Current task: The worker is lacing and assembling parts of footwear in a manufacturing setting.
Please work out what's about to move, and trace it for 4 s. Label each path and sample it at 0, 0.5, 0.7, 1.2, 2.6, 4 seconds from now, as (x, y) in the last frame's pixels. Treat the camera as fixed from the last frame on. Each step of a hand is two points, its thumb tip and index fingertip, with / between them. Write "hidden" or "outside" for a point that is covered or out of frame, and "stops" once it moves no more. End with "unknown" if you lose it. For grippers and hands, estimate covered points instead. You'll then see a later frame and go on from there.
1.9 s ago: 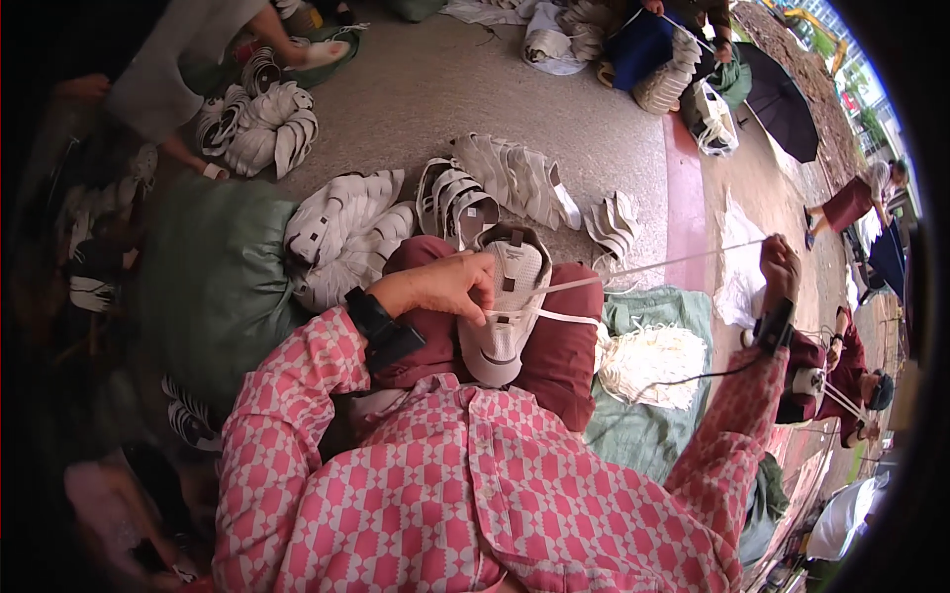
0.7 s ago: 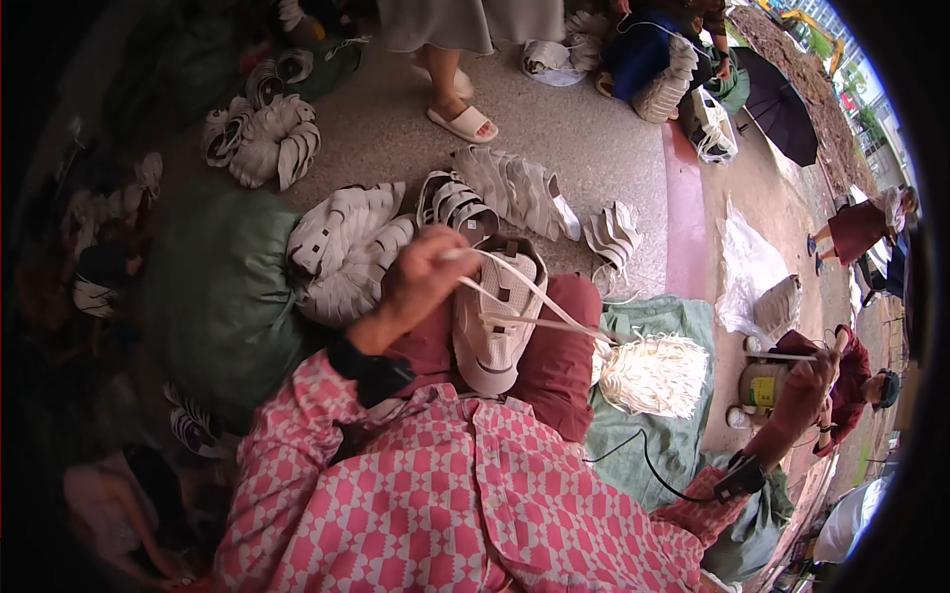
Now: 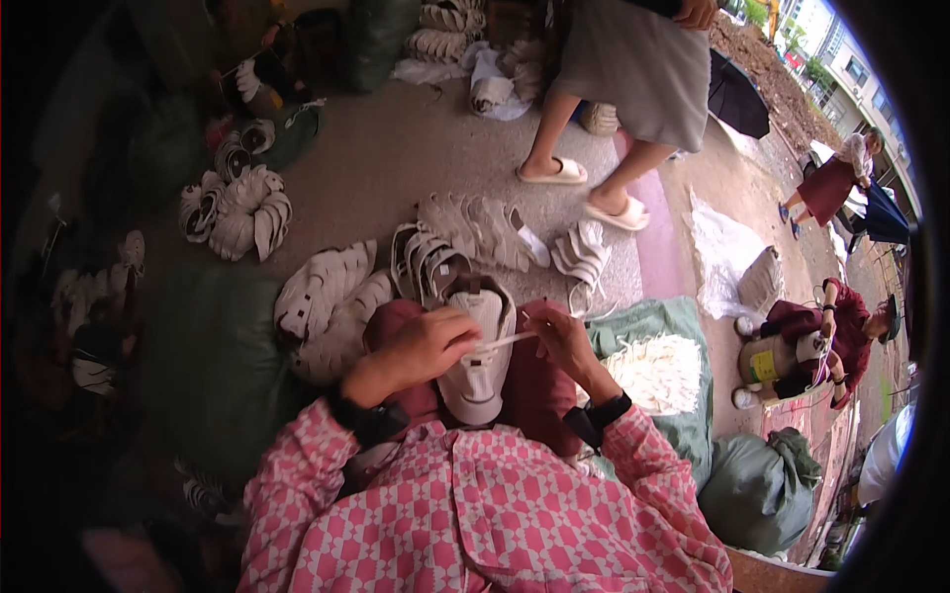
flat white shoelace: (497, 344) (500, 355) (500, 358) (500, 358) (479, 355) (455, 351)
left hand: (467, 346)/(469, 336) (488, 341)/(493, 334) (491, 344)/(497, 341) (495, 345)/(498, 342) (439, 335)/(433, 313) (464, 333)/(450, 331)
right hand: (539, 321)/(535, 323) (518, 353)/(515, 349) (519, 358)/(515, 355) (520, 342)/(517, 328) (532, 359)/(518, 367) (480, 341)/(486, 336)

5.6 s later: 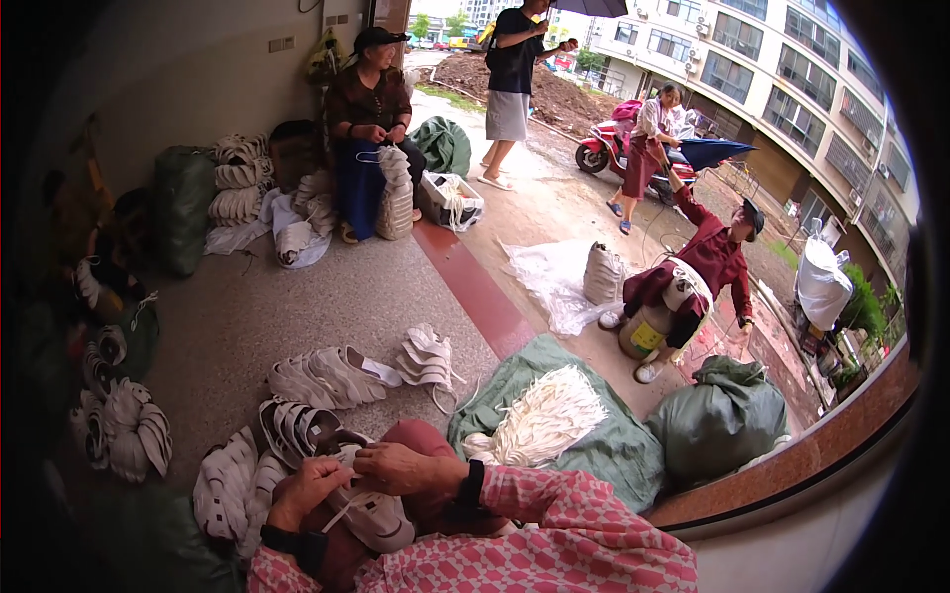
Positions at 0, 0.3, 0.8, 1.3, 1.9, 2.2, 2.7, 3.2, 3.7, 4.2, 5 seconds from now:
flat white shoelace: (350, 498) (350, 499) (351, 498) (351, 497) (347, 497) (356, 488) (357, 487) (364, 487) (347, 495) (354, 497) (313, 518)
left hand: (349, 475)/(346, 486) (347, 474)/(346, 486) (343, 473)/(342, 485) (338, 466)/(341, 478) (304, 454)/(302, 454) (365, 513)/(358, 496) (370, 503)/(354, 488) (355, 492)/(348, 488) (274, 505)/(279, 526) (173, 570)/(179, 564) (137, 566)/(138, 556)
right hand: (365, 486)/(364, 475) (364, 486)/(364, 474) (362, 483)/(360, 473) (365, 484)/(363, 472) (367, 477)/(363, 470) (364, 477)/(361, 469) (362, 477)/(357, 469) (355, 459)/(352, 453) (363, 435)/(363, 444) (554, 356)/(549, 364) (374, 484)/(368, 480)

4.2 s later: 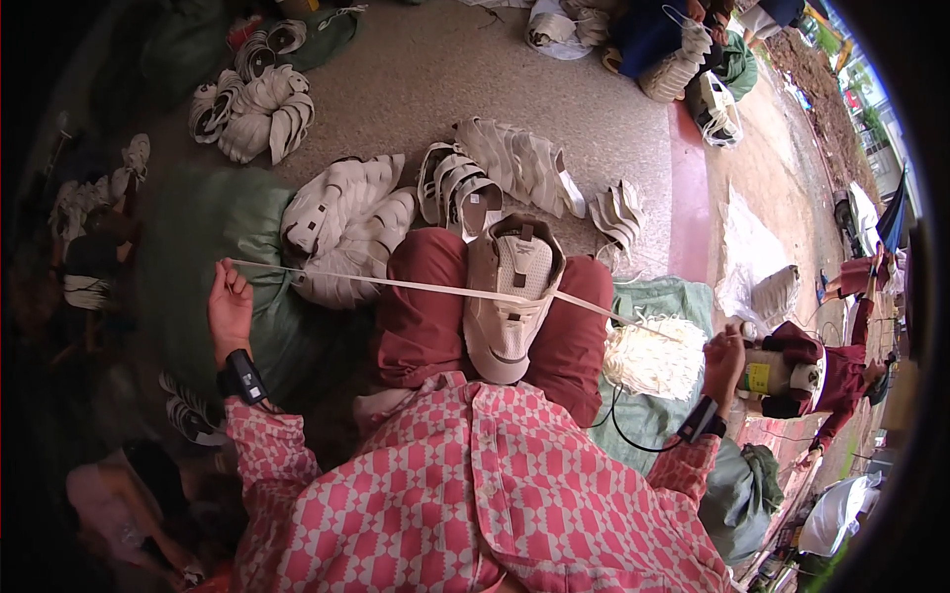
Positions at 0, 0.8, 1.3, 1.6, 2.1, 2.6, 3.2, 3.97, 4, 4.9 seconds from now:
flat white shoelace: (502, 298) (440, 291) (479, 299) (497, 302) (501, 306) (497, 303) (487, 301) (530, 300) (530, 299) (550, 278)
left hand: (216, 264)/(229, 260) (171, 250)/(181, 239) (458, 264)/(460, 264) (483, 288)/(477, 286) (480, 294)/(474, 290) (483, 280)/(487, 258) (477, 292)/(482, 279) (495, 311)/(493, 300) (493, 313)/(492, 301) (508, 271)/(522, 265)
right hand: (736, 326)/(726, 327) (529, 299)/(528, 291) (517, 300)/(519, 295) (517, 283)/(516, 275) (515, 288)/(509, 273) (506, 291)/(501, 281) (490, 290)/(492, 280) (574, 219)/(575, 216) (589, 211)/(590, 210) (791, 249)/(784, 237)

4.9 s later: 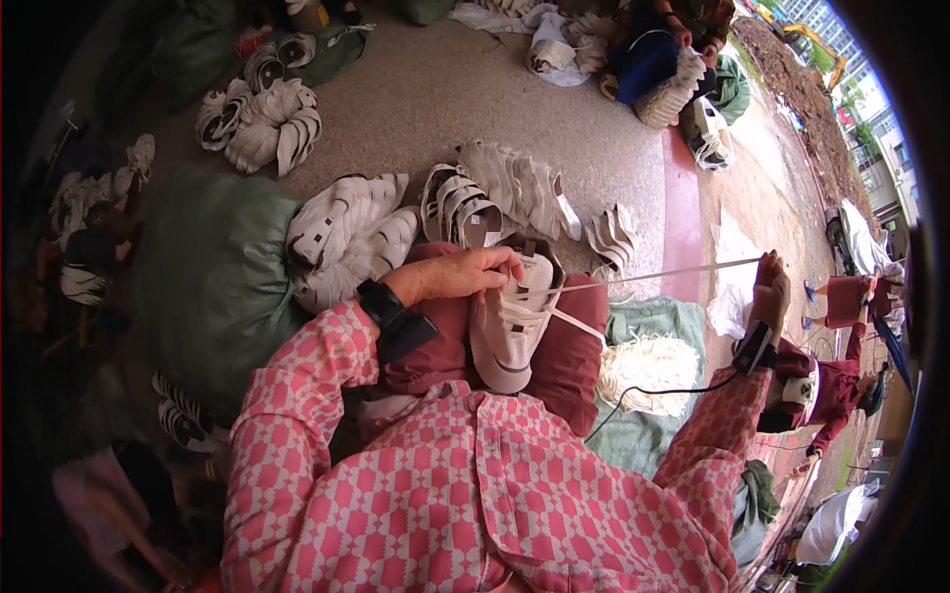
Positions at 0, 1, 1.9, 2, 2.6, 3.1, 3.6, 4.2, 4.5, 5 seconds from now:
flat white shoelace: (546, 296) (506, 292) (531, 314) (536, 312) (519, 315) (513, 311) (503, 291) (485, 297) (494, 297) (479, 293)
left hand: (509, 285)/(522, 279) (209, 107)/(249, 109) (504, 295)/(512, 273) (503, 289)/(512, 260) (506, 297)/(506, 268) (510, 299)/(510, 287) (377, 217)/(372, 215) (429, 306)/(419, 291) (487, 323)/(471, 332) (114, 244)/(156, 283)
right hand: (780, 263)/(773, 252) (553, 322)/(554, 312) (691, 319)/(695, 300) (621, 305)/(625, 290) (538, 300)/(537, 297) (537, 293)/(535, 289) (557, 285)/(559, 271) (557, 273)/(556, 259) (535, 262)/(536, 255) (526, 282)/(528, 263)

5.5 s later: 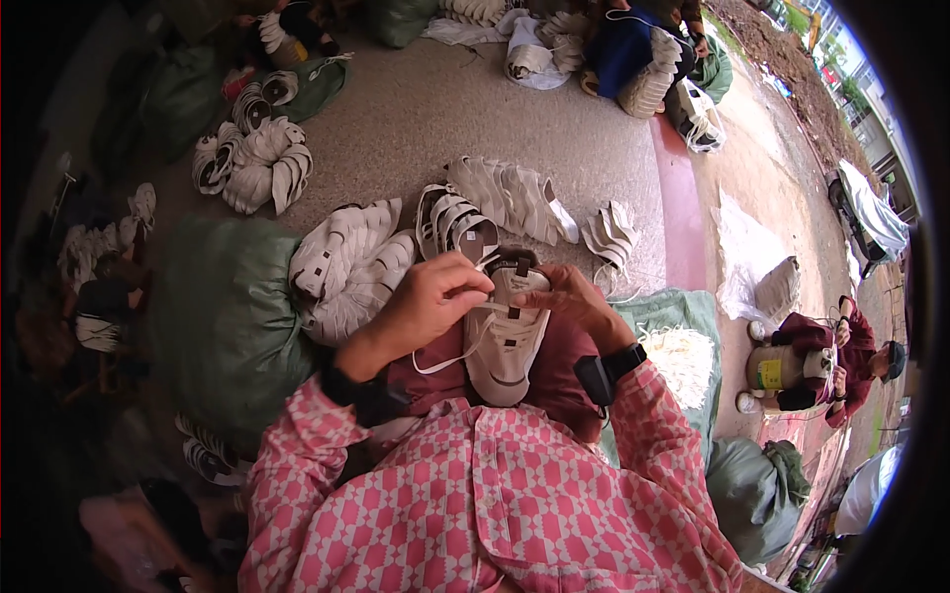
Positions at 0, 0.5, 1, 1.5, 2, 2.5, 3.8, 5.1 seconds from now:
left hand: (479, 304)/(479, 292) (505, 312)/(492, 304) (492, 316)/(486, 311) (493, 300)/(491, 280) (496, 297)/(503, 281) (502, 310)/(501, 300) (504, 309)/(504, 297) (505, 310)/(510, 296)
right hand: (519, 304)/(514, 288) (527, 295)/(516, 285) (525, 294)/(515, 288) (525, 293)/(511, 284) (525, 293)/(512, 286) (524, 293)/(512, 285) (524, 292)/(509, 286) (529, 321)/(513, 288)

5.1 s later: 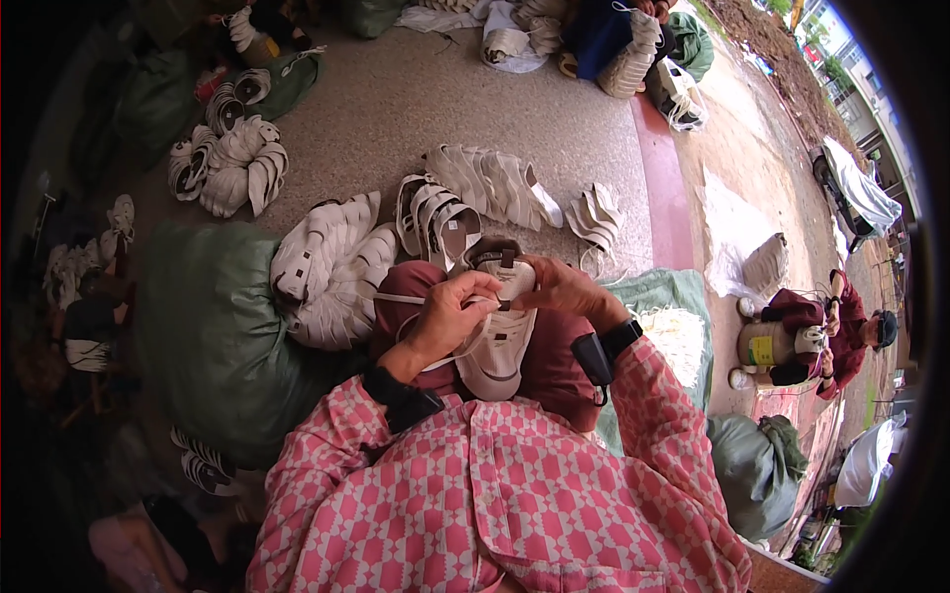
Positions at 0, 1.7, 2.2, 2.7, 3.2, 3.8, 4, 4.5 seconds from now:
flat white shoelace: (484, 308) (485, 309) (492, 316) (497, 310) (526, 296) (523, 297) (521, 300) (517, 303)
left hand: (493, 302)/(497, 287) (491, 311)/(492, 294) (490, 296)/(495, 242) (483, 300)/(490, 251) (497, 273)/(495, 262) (479, 309)/(479, 299) stops
right hand: (518, 311)/(499, 278) (518, 311)/(498, 277) (523, 302)/(508, 269) (512, 305)/(512, 302) (709, 283)/(707, 277) (620, 296)/(623, 274) (547, 311)/(545, 287) (537, 311)/(543, 310)

